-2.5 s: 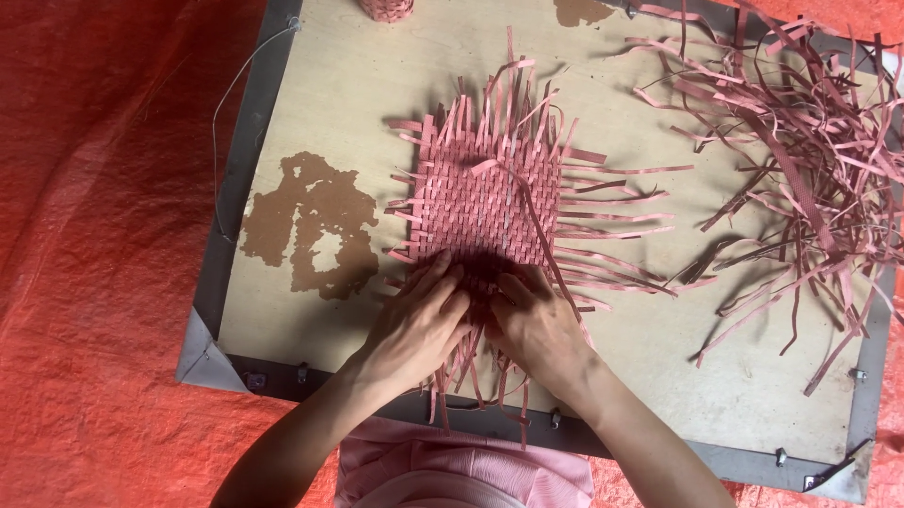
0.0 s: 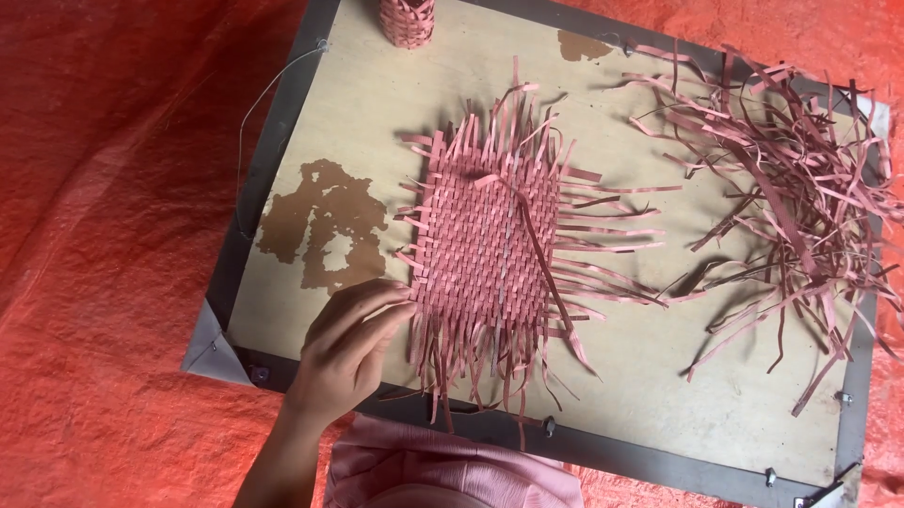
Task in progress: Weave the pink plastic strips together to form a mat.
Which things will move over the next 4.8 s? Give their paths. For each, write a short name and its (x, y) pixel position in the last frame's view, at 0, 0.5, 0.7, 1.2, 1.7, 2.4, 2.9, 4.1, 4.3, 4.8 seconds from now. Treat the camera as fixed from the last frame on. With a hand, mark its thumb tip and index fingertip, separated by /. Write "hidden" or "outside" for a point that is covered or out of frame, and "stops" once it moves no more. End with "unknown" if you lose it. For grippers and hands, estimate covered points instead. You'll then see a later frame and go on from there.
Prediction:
flat pink weaving strip: (434, 312) (413, 309) (413, 309) (415, 317) stops
left hand: (393, 322)/(417, 307) (351, 309)/(371, 296) (361, 299)/(379, 287) (388, 319)/(386, 307) (405, 335)/(397, 307) (405, 325)/(397, 302) (406, 320)/(402, 307) (406, 323)/(408, 311) stops

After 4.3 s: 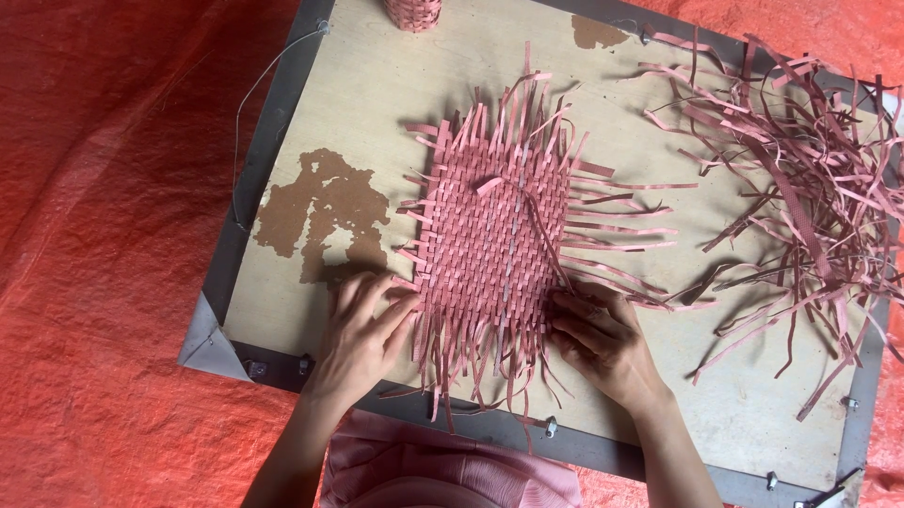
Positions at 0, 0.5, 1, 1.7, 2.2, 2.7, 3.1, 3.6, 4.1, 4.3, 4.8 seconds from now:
right hand: (552, 329)/(550, 322) (547, 328)/(546, 321) (548, 328)/(549, 322) (550, 330)/(549, 322) (548, 330)/(549, 321) (549, 330)/(551, 322) (549, 328)/(554, 322) (551, 330)/(558, 324) (546, 323)/(553, 324) (511, 322)/(517, 320) (505, 325)/(515, 328)

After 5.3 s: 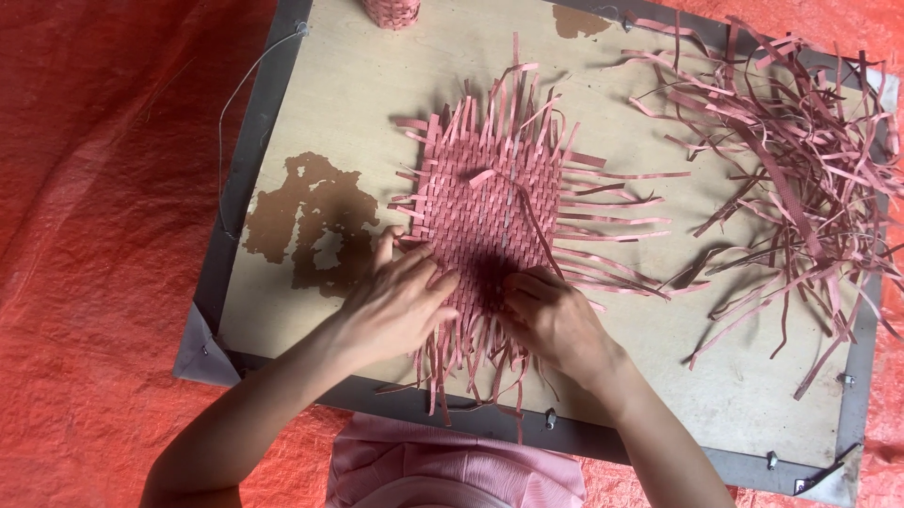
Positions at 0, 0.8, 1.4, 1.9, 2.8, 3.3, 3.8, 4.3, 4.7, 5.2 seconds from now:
left hand: (450, 312)/(451, 281) (468, 332)/(465, 267) (392, 298)/(393, 284) (395, 295)/(391, 284) (400, 297)/(392, 289) (399, 298)/(396, 282) (403, 304)/(396, 287) (427, 302)/(437, 284) (508, 336)/(523, 283) (512, 345)/(527, 294)
right hand: (502, 308)/(506, 307) (482, 327)/(482, 310) (479, 328)/(477, 308) (479, 326)/(478, 305) (479, 327)/(478, 306) (493, 321)/(490, 307) (579, 325)/(578, 313) (573, 324)/(573, 313) (566, 331)/(566, 307) (548, 328)/(555, 293)

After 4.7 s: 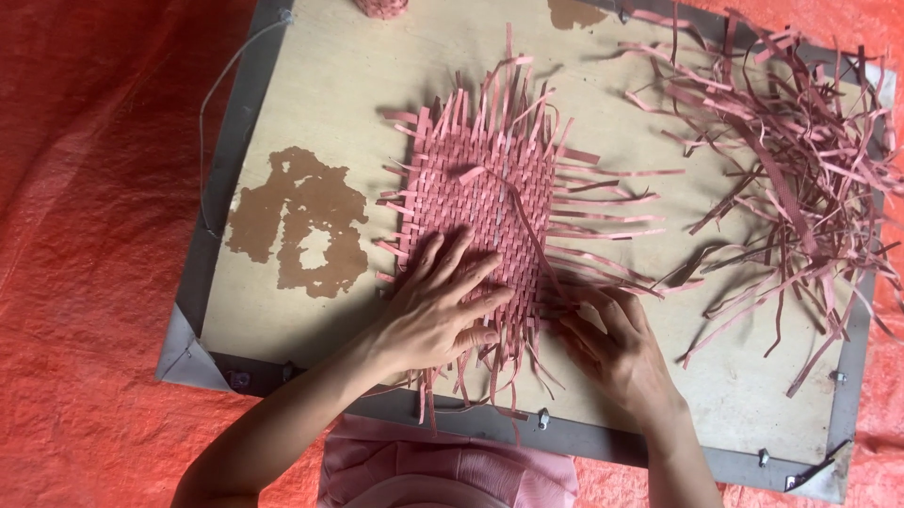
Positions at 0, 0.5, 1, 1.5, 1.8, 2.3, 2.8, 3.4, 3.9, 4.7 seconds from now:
long bent pink strip: (538, 248) (529, 253) (527, 254) (533, 254) (517, 265) (519, 270) (517, 271) (516, 270) (529, 270) (527, 265)
left hand: (500, 341)/(515, 287) (503, 350)/(519, 298) (501, 362)/(537, 320) (506, 360)/(537, 329) (506, 358)/(539, 328) (505, 350)/(538, 323) (503, 351)/(538, 323) (498, 350)/(494, 340) (459, 320)/(469, 307) (394, 304)/(390, 283)
right hand: (558, 336)/(558, 312) (540, 333)/(548, 298) (536, 330)/(536, 309) (531, 328)/(544, 286) (534, 328)/(532, 293) (559, 342)/(559, 328) (550, 343)/(551, 331) (523, 336)/(518, 308) (517, 321)/(505, 298) (508, 319)/(493, 292)

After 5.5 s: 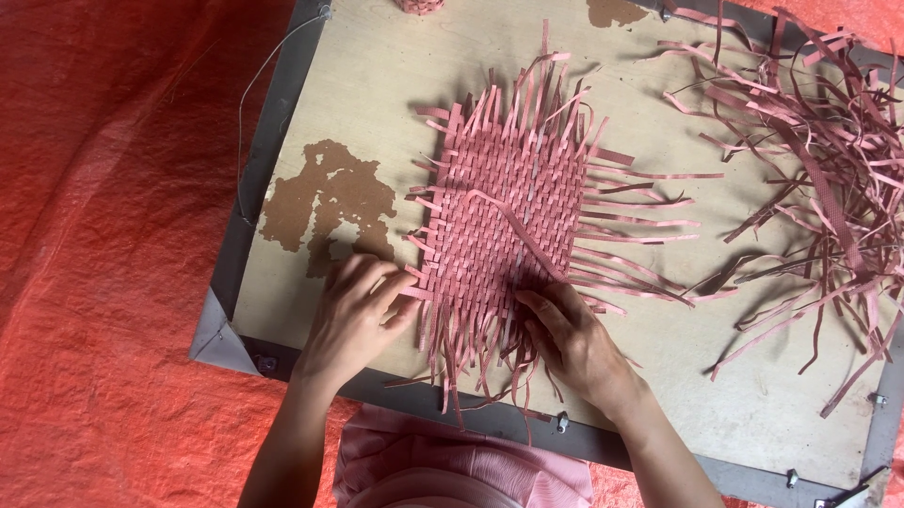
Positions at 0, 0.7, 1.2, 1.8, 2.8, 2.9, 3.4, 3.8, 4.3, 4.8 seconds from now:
left hand: (413, 297)/(414, 281) (412, 291)/(412, 287) (415, 296)/(412, 286) (425, 316)/(412, 286) (414, 310)/(411, 284) (413, 308)/(412, 283) (418, 304)/(418, 281) stops
right hand: (528, 320)/(514, 292) (529, 321)/(514, 291) (526, 321)/(512, 292) (528, 321)/(514, 290) (531, 321)/(519, 291) (533, 321)/(520, 292) (544, 314)/(526, 292) (547, 312)/(526, 294) (550, 313)/(529, 298) (560, 314)/(540, 302)

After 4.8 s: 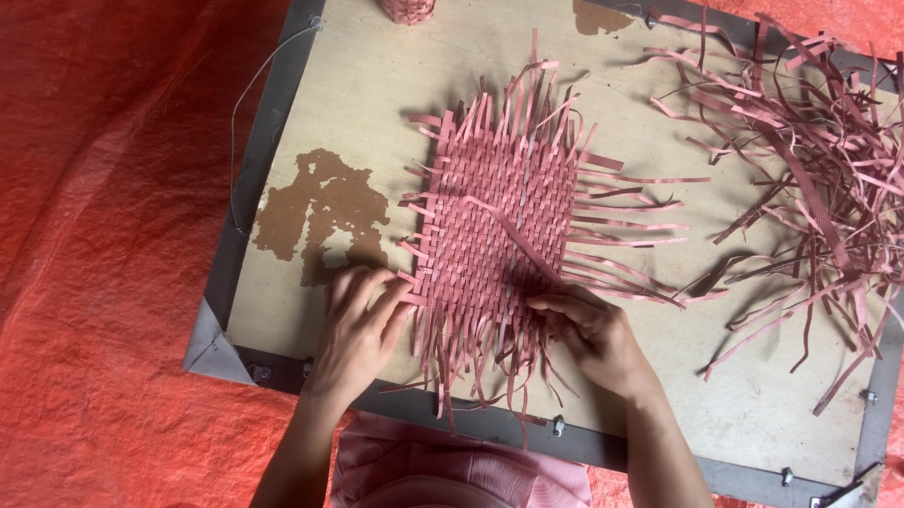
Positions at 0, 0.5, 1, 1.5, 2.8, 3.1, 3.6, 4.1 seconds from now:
flat pink weaving strip: (421, 301) (420, 300) (417, 298) (416, 299) (400, 300) stops
left hand: (411, 303)/(410, 287) (408, 308)/(405, 283) (408, 309)/(407, 283) (405, 312)/(399, 284) (499, 335)/(513, 284) stops
right hand: (553, 314)/(532, 302) (573, 341)/(561, 320) (564, 339)/(562, 324) (563, 340)/(562, 328) (555, 339)/(561, 333) (557, 339)/(561, 334) (557, 340)/(559, 333) (550, 341)/(559, 334)

